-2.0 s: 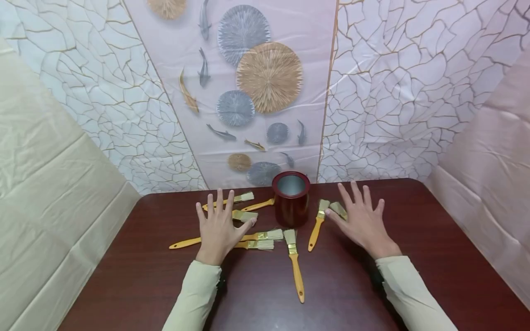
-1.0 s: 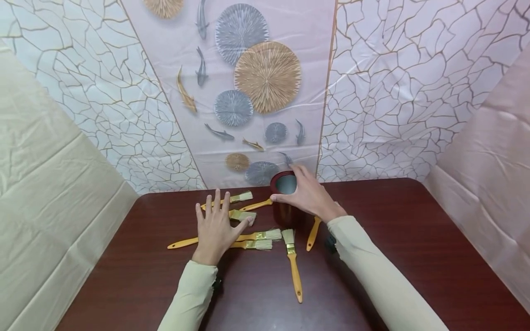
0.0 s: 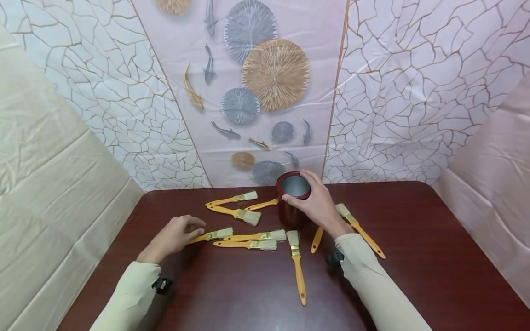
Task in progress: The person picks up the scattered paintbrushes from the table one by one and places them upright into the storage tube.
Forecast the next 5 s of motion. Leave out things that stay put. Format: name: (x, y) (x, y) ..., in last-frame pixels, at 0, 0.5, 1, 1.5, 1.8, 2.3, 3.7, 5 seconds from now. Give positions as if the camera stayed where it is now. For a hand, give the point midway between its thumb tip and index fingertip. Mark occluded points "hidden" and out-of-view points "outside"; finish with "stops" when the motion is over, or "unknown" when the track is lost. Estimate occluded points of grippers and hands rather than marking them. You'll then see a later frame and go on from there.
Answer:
yellow-handled paintbrush: (204, 237) (205, 236) (210, 234) (211, 231) (219, 222) (234, 207) (275, 164) (295, 181)
left hand: (211, 227) (211, 233) (218, 234) (220, 232) (225, 226) (242, 211) (279, 156) (300, 166)

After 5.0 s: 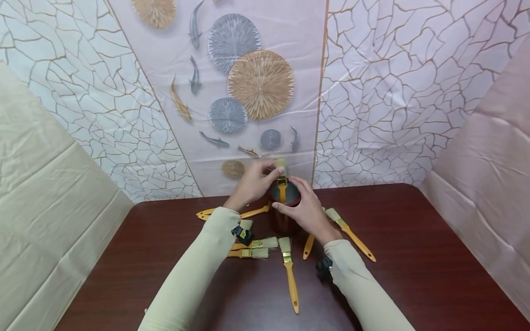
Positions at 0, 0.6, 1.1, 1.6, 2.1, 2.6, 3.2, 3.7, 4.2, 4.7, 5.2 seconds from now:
yellow-handled paintbrush: (248, 245) (248, 245) (248, 245) (248, 245) (248, 245) (252, 243) (249, 232) (248, 202) (258, 169) (273, 163) (279, 188)
left hand: (288, 172) (288, 182) (274, 176) (252, 214) (259, 240) (261, 245) (260, 231) (259, 200) (265, 167) (278, 153) (280, 176)

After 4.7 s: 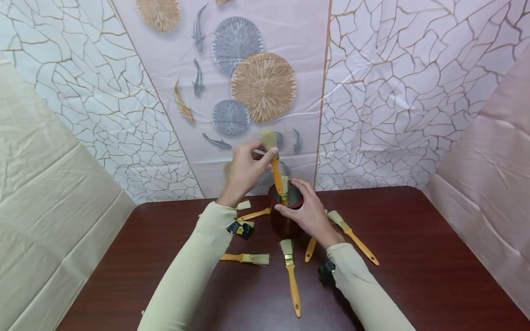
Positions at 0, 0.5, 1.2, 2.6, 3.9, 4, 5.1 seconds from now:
yellow-handled paintbrush: (275, 165) (281, 190) (279, 192) (282, 198) stops
yellow-handled paintbrush: (238, 257) (238, 257) (238, 257) (239, 258) (247, 259) (248, 252) (276, 166)
left hand: (280, 155) (283, 178) (283, 185) (249, 249) (260, 257) (262, 250) (283, 157)

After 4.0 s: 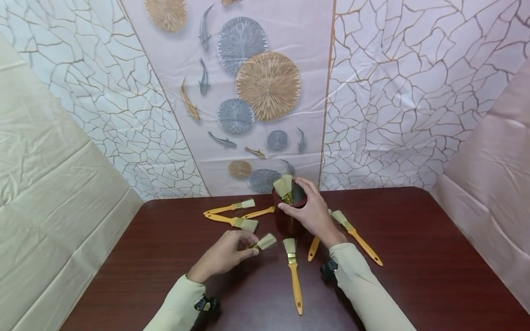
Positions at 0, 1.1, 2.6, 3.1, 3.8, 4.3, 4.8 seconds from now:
yellow-handled paintbrush: (251, 249) (278, 165) (296, 193) stops
wide yellow-handled paintbrush: (231, 221) (231, 221) (231, 221) (231, 221) (230, 221) (228, 228) (232, 241)
left hand: (265, 248) (286, 156) (306, 182) (282, 173) (240, 214) (234, 224) (238, 239)

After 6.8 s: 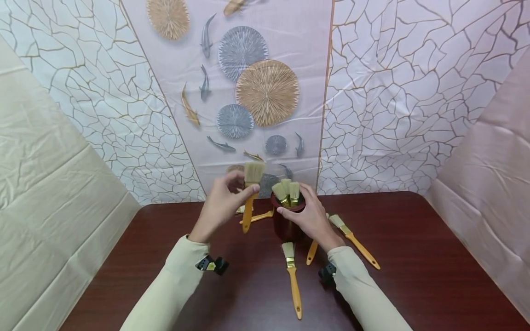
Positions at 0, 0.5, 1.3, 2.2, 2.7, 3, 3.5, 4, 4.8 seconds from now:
wide yellow-handled paintbrush: (250, 196) (270, 175) (281, 194) (284, 198) (286, 202) stops
left hand: (263, 186) (275, 163) (286, 185) (284, 185) (253, 190) (240, 200) (241, 208) (244, 214) (244, 197)

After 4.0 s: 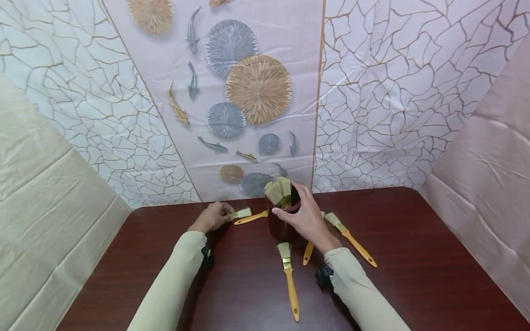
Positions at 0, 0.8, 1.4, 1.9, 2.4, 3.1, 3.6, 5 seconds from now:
yellow-handled paintbrush: (229, 216) (223, 208) (239, 186) (271, 166) (292, 182) (293, 196) stops
left hand: (239, 214) (238, 198) (247, 172) (276, 154) (299, 167) (302, 186) (288, 175) (272, 212)

